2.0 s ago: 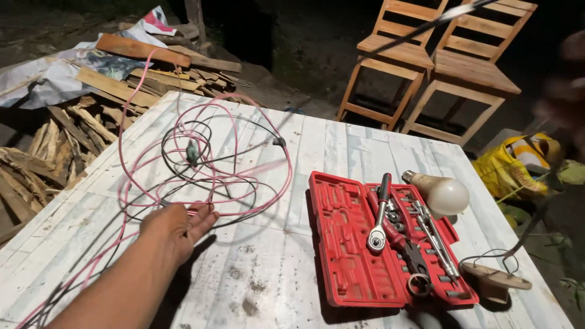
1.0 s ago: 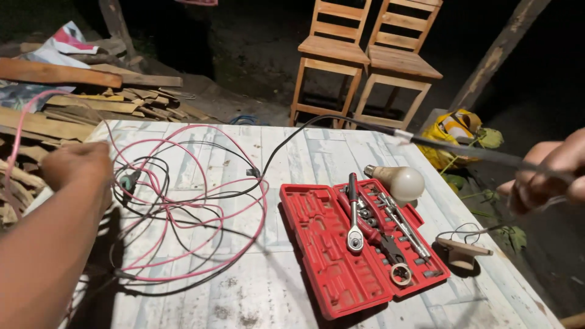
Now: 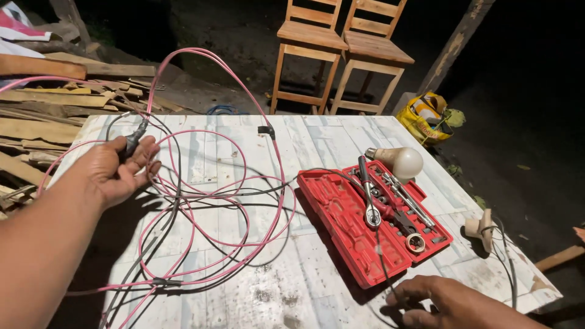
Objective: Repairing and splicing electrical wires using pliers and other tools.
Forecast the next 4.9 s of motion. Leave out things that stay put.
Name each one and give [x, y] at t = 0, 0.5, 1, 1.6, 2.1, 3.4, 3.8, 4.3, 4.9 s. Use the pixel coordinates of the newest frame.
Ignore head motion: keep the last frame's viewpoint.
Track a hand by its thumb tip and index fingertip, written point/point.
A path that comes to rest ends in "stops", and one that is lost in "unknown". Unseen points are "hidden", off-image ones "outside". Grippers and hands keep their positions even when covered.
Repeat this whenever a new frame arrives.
tangled pink and black electrical wires with plug: [201, 196] [198, 202] [190, 215] [188, 220] [183, 228] [192, 223] [195, 138] [199, 199] [214, 200]
round beige lamp socket: [481, 229] [491, 238] [486, 248] [473, 251] [471, 245] stops
left hand: [126, 142]/[142, 143] [145, 149]/[162, 149] [126, 146]/[145, 148] [139, 197]/[146, 210] [120, 173]/[139, 187] [147, 26]/[161, 14] outside [165, 80]/[188, 88] [152, 203]/[131, 191]
right hand: [407, 314]/[398, 301] [356, 240]/[355, 238] [293, 239]/[294, 241] [293, 217]/[297, 235] [293, 268]/[288, 276] [241, 160]/[234, 174] outside/[255, 2] [266, 167]/[268, 187] [259, 258]/[266, 261]

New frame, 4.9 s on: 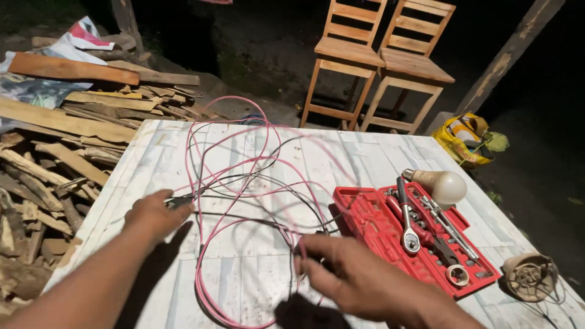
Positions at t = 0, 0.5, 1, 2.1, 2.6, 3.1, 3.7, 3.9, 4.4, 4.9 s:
tangled pink and black electrical wires with plug: [251, 206] [231, 209] [231, 214] [248, 212] [250, 209] [238, 198] [248, 198] [248, 197] [252, 171] [234, 186]
left hand: [191, 204]/[171, 192] [154, 208]/[135, 207] [172, 241]/[140, 224] [216, 168]/[226, 170] [284, 169]/[287, 173] [304, 139]/[308, 144] [247, 130]/[255, 141] [256, 154]/[263, 157] [283, 105]/[288, 81] [295, 225]/[293, 226]
right hand: [300, 265]/[305, 269] [296, 323]/[305, 324] [310, 281]/[304, 290] outside outside [306, 184]/[293, 189] [351, 261]/[334, 276] [404, 263]/[392, 280] [373, 277]/[357, 291] [334, 193]/[311, 193]

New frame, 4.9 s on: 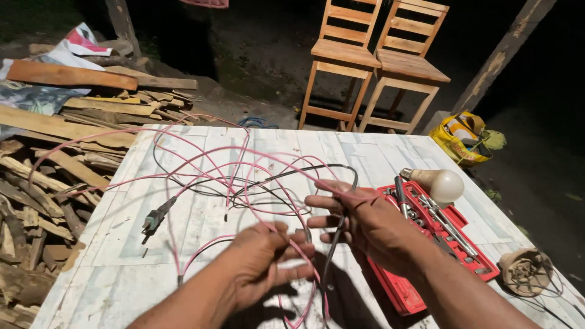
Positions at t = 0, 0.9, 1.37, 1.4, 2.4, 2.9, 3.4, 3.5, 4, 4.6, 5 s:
tangled pink and black electrical wires with plug: [233, 187] [270, 191] [249, 196] [248, 196] [280, 233] [266, 216] [234, 205] [219, 196] [230, 150] [203, 188] [190, 207]
left hand: [295, 227]/[294, 227] [276, 155]/[274, 157] [191, 167]/[201, 160] [194, 167]/[207, 160] [334, 199]/[333, 179] [276, 110]/[282, 131] [238, 44]/[247, 68] [215, 21]/[227, 42] [142, 104]/[151, 101] [209, 297]/[195, 251] [193, 284]/[187, 257]
right hand: [335, 195]/[311, 194] [423, 113]/[395, 134] [526, 70]/[489, 83] [514, 73]/[477, 86] [495, 44]/[429, 63] [461, 121]/[419, 134] [319, 285]/[307, 291] [339, 256]/[328, 264] [506, 178]/[487, 180] [419, 203]/[388, 219] [398, 175]/[384, 192]

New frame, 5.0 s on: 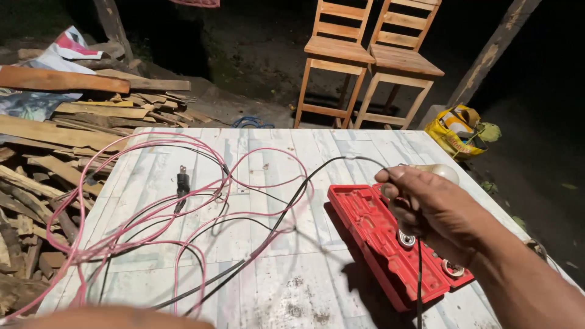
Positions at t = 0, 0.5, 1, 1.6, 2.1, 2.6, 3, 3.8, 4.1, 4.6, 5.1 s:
tangled pink and black electrical wires with plug: [183, 210] [201, 183] [193, 211] [188, 222] [183, 211] [189, 212] [177, 205] [188, 197] [185, 204] [180, 208] [186, 201]
left hand: [189, 288]/[183, 261] [290, 192]/[293, 192] [254, 96]/[258, 93] [271, 157]/[270, 159] [240, 174]/[246, 175] [268, 180]/[273, 183] [267, 170]/[278, 175] [266, 189]/[269, 191] [261, 186]/[263, 187] [244, 158]/[247, 161] [232, 156]/[247, 161]
right hand: [389, 171]/[377, 188] [454, 143]/[432, 155] [381, 156]/[369, 170] [305, 109]/[304, 132] [395, 96]/[389, 122] [276, 207]/[280, 220] [265, 210]/[280, 221] [277, 185]/[275, 190] [255, 186]/[253, 187] [253, 212]/[248, 207] [324, 175]/[321, 170]

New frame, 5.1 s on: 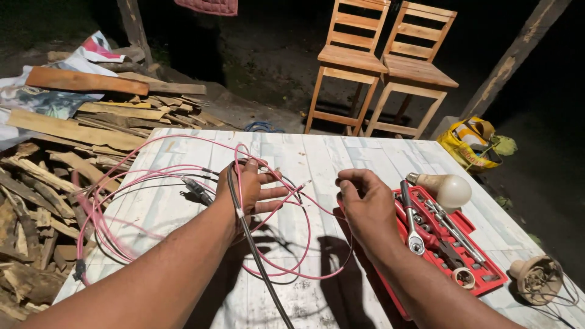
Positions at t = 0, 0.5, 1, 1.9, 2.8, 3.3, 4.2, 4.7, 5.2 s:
tangled pink and black electrical wires with plug: [206, 201] [207, 200] [202, 210] [193, 216] [194, 213] [194, 213] [202, 218] [199, 214] [211, 207]
left hand: [251, 160]/[264, 166] [262, 165]/[269, 173] [307, 195]/[312, 200] [312, 197]/[321, 200] [308, 191]/[312, 197] [297, 183]/[301, 191] [287, 182]/[288, 197] [286, 188]/[286, 193] [253, 129]/[263, 136]
right hand: [339, 182]/[336, 177] [305, 190]/[306, 191] [310, 178]/[304, 182] [317, 190]/[314, 198] [330, 188]/[332, 186] [315, 214]/[315, 216] [310, 203]/[313, 213] [283, 171]/[276, 178] [285, 145]/[275, 150]

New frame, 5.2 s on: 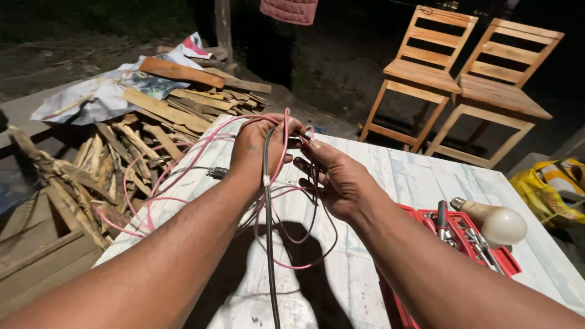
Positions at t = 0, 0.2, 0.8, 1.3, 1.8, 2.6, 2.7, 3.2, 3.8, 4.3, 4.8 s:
tangled pink and black electrical wires with plug: [238, 183] [245, 187] [166, 210] [215, 216] [237, 220] [235, 202] [235, 209] [263, 228] [232, 235] [244, 265] [257, 233]
left hand: [288, 120]/[297, 129] [244, 119]/[254, 124] outside [127, 138]/[148, 138] [199, 175]/[214, 169] outside/[22, 159] outside/[41, 162] [232, 194]/[255, 194] [305, 240]/[310, 224] outside/[359, 307] [355, 314]/[343, 309]
right hand: [316, 140]/[306, 143] [339, 135]/[336, 136] [414, 121]/[415, 128] [310, 146]/[311, 140] [292, 150]/[287, 152] [373, 151]/[373, 149] [376, 149]/[372, 145] [333, 201]/[328, 225] [365, 206]/[328, 215] [339, 230]/[329, 217] [336, 228]/[325, 222]

